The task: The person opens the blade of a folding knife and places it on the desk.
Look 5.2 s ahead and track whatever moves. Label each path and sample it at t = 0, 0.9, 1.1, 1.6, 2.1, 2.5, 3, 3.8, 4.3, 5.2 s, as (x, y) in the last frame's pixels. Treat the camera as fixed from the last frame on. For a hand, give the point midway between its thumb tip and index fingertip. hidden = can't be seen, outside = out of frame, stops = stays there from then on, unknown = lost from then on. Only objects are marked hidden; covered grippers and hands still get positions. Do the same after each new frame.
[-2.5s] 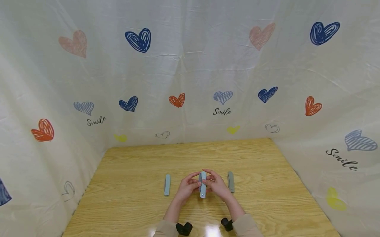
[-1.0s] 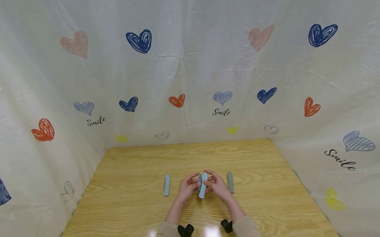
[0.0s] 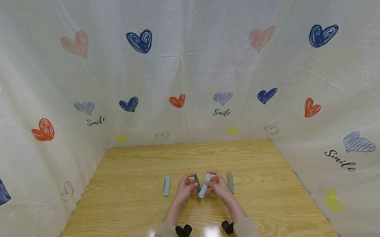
light blue folding knife: (204, 188) (204, 187) (204, 187) (205, 186) (205, 184) (204, 181) (204, 179) (202, 178) (202, 178) (201, 175)
left hand: (195, 181) (192, 180) (191, 180) (189, 181) (187, 180) (186, 179) (185, 180) (184, 180) stops
right hand: (205, 178) (207, 177) (208, 178) (210, 178) (213, 177) stops

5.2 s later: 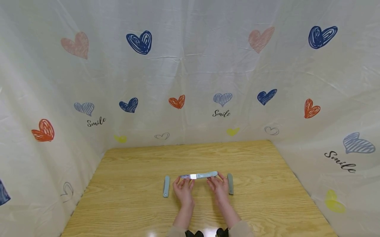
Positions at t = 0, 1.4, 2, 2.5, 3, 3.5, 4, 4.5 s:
left hand: (182, 179) (184, 180) (184, 180) (178, 179) (159, 181) (154, 185) (157, 186) (161, 186)
right hand: (214, 177) (210, 177) (212, 177) (201, 176) (182, 179) (172, 182) stops

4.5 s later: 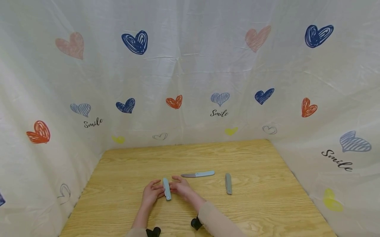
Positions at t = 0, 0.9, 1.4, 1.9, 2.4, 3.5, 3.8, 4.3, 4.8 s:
light blue folding knife: (167, 189) (185, 185) (195, 187) (198, 188) stops
left hand: (159, 187) (180, 181) (190, 181) (193, 181) (194, 182) (192, 184) (192, 183) stops
right hand: (167, 183) (182, 178) (191, 178) (194, 179) (195, 179) (195, 180) (195, 180) (198, 179) (198, 178)

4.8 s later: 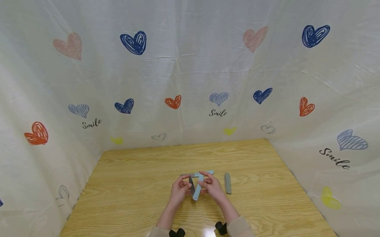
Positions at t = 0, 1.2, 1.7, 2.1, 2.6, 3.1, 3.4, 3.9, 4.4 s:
light blue folding knife: (198, 190) (199, 190) (199, 188) (199, 186) (198, 185) (198, 182) stops
left hand: (188, 182) (184, 183) (181, 183) (180, 183) stops
right hand: (198, 178) (202, 179) (205, 178) (207, 178) (210, 178) (211, 180) stops

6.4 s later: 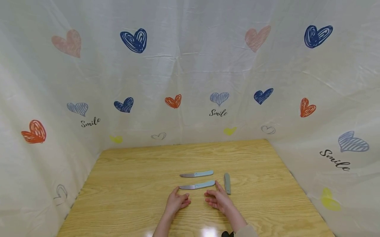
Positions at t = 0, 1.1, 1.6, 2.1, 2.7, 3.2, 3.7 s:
gray-green folding knife: (227, 183) (227, 183) (227, 183) (227, 183) (228, 185) (223, 183) (213, 186)
left hand: (181, 194) (198, 186) (218, 184) (224, 184) (225, 187) (219, 183) (210, 182)
right hand: (210, 189) (224, 185) (233, 181) (232, 182) (231, 185) (225, 184) (214, 185)

